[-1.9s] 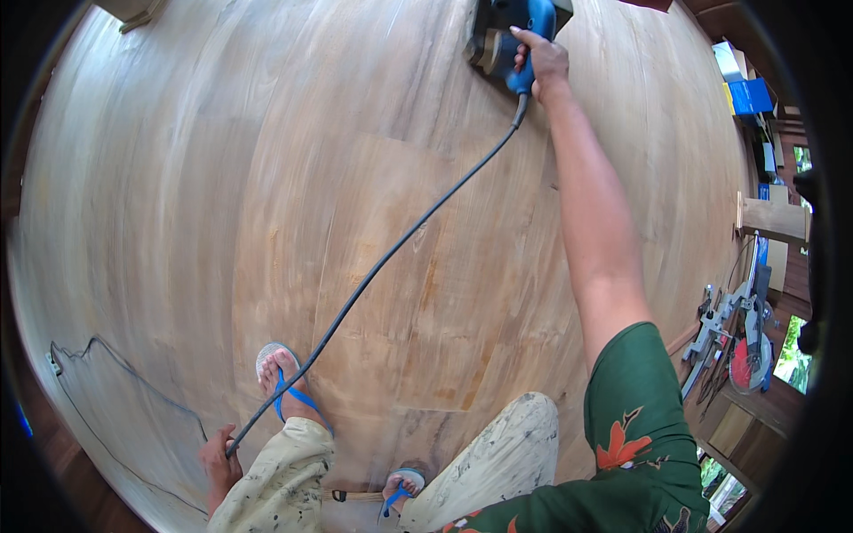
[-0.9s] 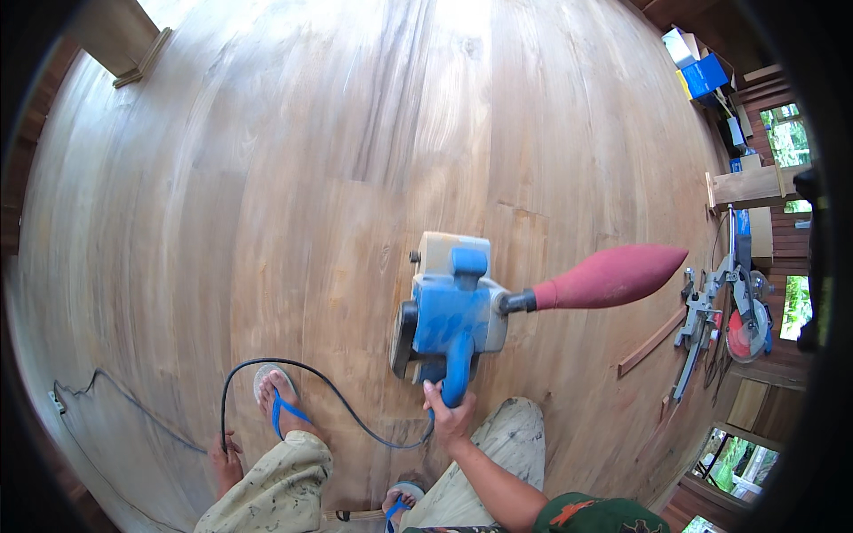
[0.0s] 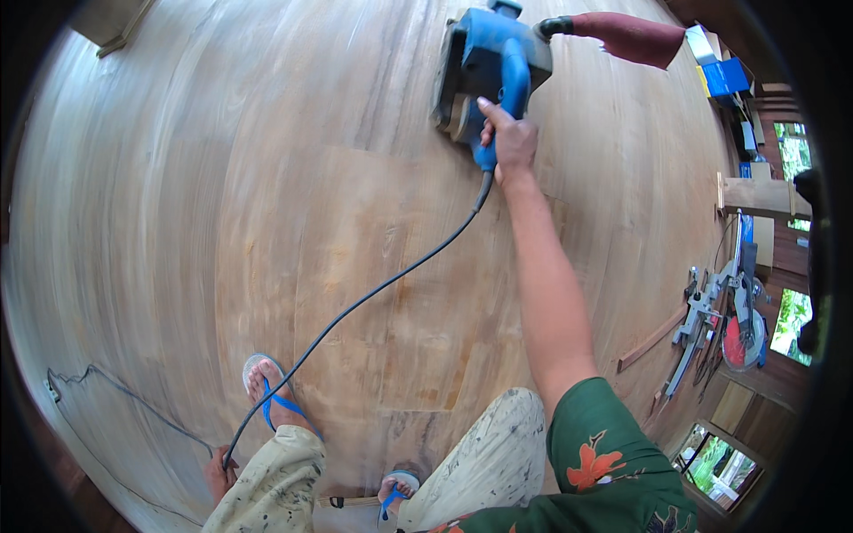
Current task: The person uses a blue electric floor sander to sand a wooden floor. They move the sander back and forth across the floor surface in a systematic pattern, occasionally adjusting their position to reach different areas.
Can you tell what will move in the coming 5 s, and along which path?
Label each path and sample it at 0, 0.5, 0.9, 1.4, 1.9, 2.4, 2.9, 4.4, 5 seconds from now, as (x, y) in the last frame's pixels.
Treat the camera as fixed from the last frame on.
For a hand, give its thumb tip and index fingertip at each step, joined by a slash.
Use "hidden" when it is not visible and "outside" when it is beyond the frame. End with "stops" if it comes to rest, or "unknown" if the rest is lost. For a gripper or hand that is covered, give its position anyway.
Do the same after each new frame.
blue electric belt sander: (492, 73) (463, 293) (482, 169) (503, 55) (531, 144) (489, 207) (469, 63) (504, 73) (526, 148)
black power cord: (349, 310) (314, 347) (313, 376) (359, 269) (349, 318) (331, 352) (357, 268) (362, 273) (323, 279)
left hand: (229, 460)/(229, 449) (228, 430)/(231, 425) (218, 432)/(222, 429) (244, 452)/(242, 435) (232, 426)/(234, 421) (224, 433)/(227, 428) (235, 443)/(237, 431) (234, 437)/(235, 425) (194, 375)/(201, 368)
right hand: (480, 102)/(489, 114) (437, 368)/(445, 375) (461, 234)/(461, 248) (504, 38)/(511, 50) (513, 193)/(519, 206) (476, 278)/(483, 289) (478, 31)/(485, 43) (518, 48)/(521, 57) (508, 190)/(506, 198)

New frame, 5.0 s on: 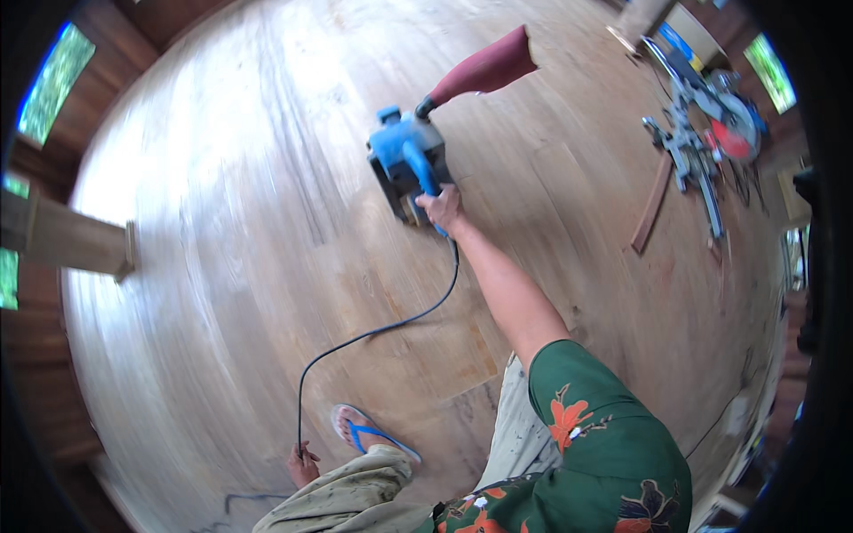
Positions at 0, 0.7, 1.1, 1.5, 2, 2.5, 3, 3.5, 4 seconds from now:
blue electric belt sander: (409, 161) (456, 259) (490, 309) (484, 290) (411, 147) (430, 191) (469, 266) (502, 325) (425, 165)
black power cord: (360, 337) (339, 404) (333, 416) (344, 434) (393, 354) (408, 401) (408, 412) (390, 442) (379, 373)
left hand: (302, 449)/(305, 442) (279, 464)/(276, 456) (287, 462)/(281, 453) (296, 467)/(289, 458) (316, 489)/(307, 479) (326, 512)/(316, 503) (321, 483)/(310, 473) (326, 477)/(314, 467) (333, 501)/(319, 491)
right hand: (417, 197)/(427, 201) (460, 307)/(467, 303) (499, 364)/(503, 359) (492, 344)/(495, 342) (411, 165)/(421, 173) (437, 227)/(443, 227) (482, 313)/(487, 312) (510, 373)/(517, 379) (424, 186)/(433, 195)

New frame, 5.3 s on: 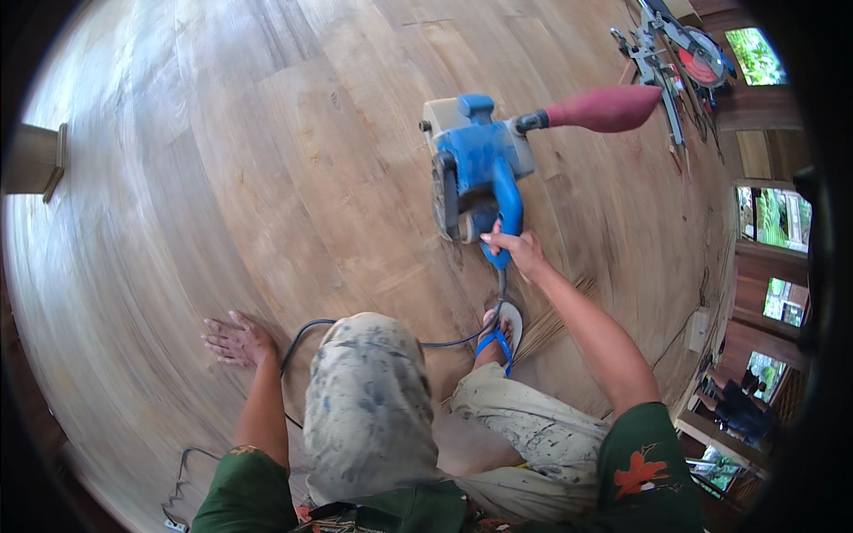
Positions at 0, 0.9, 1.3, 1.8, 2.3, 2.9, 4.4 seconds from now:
blue electric belt sander: (478, 167) (430, 209) (410, 170) (373, 130) (423, 204) (318, 50) (342, 40)
black power cord: (320, 322) (377, 357) (388, 376) (381, 354) (362, 392) (346, 260) (354, 252)
left hand: (232, 312)/(205, 322) (231, 310)/(202, 318) (328, 347)/(313, 324) (327, 429)/(326, 423) (203, 289)/(186, 289) (204, 250)/(177, 255) (205, 251)/(178, 256)
right hand: (485, 237)/(495, 237) (451, 272)/(464, 275) (424, 228)/(436, 236) (387, 176)/(400, 184) (436, 269)/(448, 277) (319, 44)/(330, 52) (351, 44)/(363, 52)

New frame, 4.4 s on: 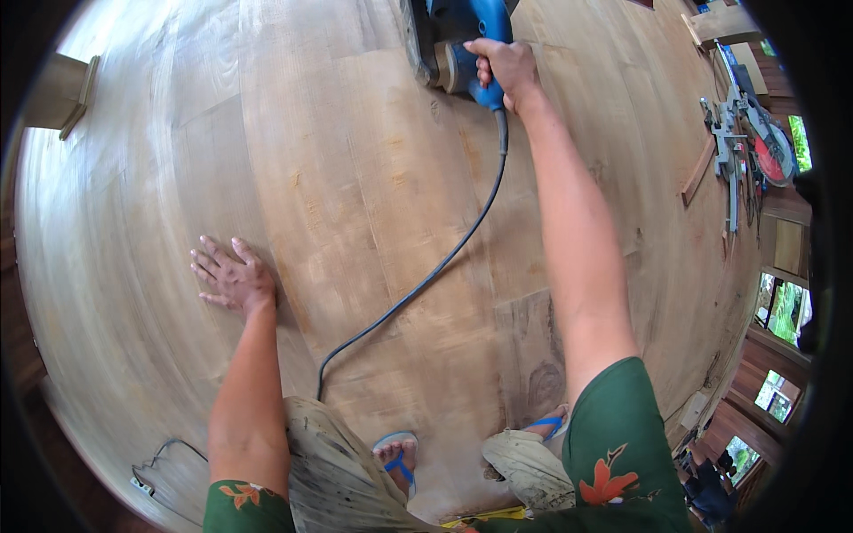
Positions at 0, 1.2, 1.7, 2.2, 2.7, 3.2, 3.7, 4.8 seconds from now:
blue electric belt sander: (457, 37) (500, 104) (465, 38) (521, 206) (511, 109) (467, 49) (512, 171) (453, 49)
black power cord: (416, 290) (428, 368) (413, 291) (419, 384) (427, 366) (418, 293) (419, 366) (416, 283)
right hand: (467, 46)/(480, 59) (514, 167)/(523, 196) (475, 61)/(481, 72) (527, 290)/(534, 307) (518, 174)/(528, 200) (478, 73)/(487, 91) (528, 247)/(536, 269) (454, 48)/(469, 60)

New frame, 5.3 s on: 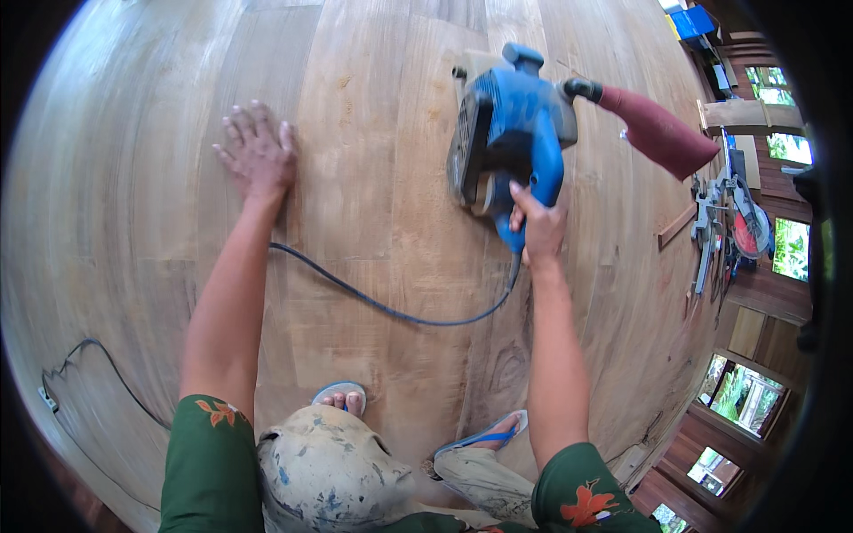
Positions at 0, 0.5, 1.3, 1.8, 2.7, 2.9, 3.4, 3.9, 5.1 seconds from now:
blue electric belt sander: (510, 133) (520, 229) (439, 51) outside (426, 37) (424, 47) (422, 76) (430, 124) (430, 114)
black power cord: (396, 314) (365, 351) (341, 310) (338, 274) (333, 292) (331, 302) (328, 323) (323, 351) (321, 355)
left hand: (282, 125)/(252, 101) (428, 203)/(424, 161) (197, 246)/(169, 233) (177, 200)/(147, 199) unknown
right hand: (514, 184)/(519, 199) (510, 289)/(519, 298) (437, 80)/(444, 89) (411, 15)/(419, 25) (422, 65)/(430, 74) (420, 81)/(429, 92) (422, 122)/(430, 134) (421, 186)/(431, 198) (428, 183)/(436, 209)

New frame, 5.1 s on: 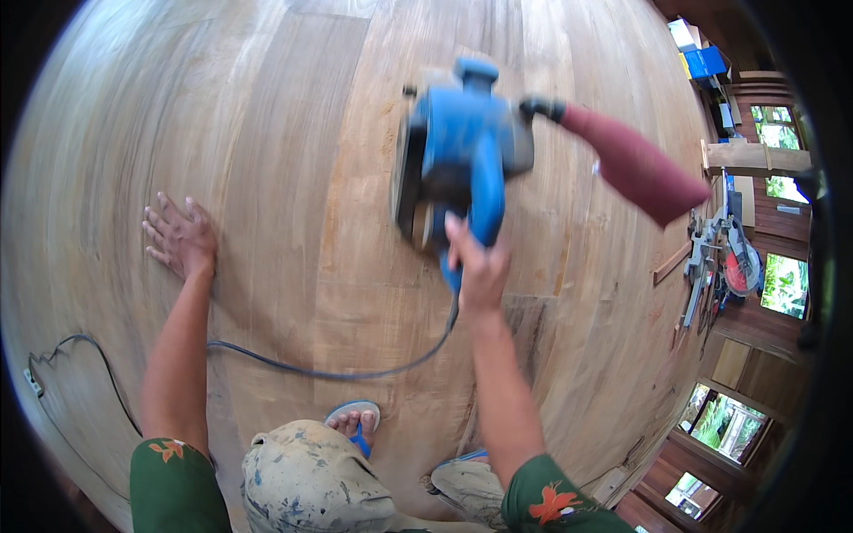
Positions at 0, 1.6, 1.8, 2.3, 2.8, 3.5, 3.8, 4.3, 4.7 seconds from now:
blue electric belt sander: (461, 156) (461, 113) (460, 150) (471, 273) (497, 43) (490, 95) (479, 137) (457, 289) (460, 161)
black power cord: (340, 377) (340, 332) (339, 352) (323, 382) (346, 258) (355, 292) (347, 330) (319, 383) (338, 365)
right hand: (453, 223)/(457, 248) (444, 152)/(451, 173) (443, 210)/(451, 227) (454, 338)/(457, 349) (496, 48)/(500, 60) (476, 121)/(479, 132) (463, 179)/(470, 198) (433, 360)/(441, 369) (458, 208)/(463, 225)

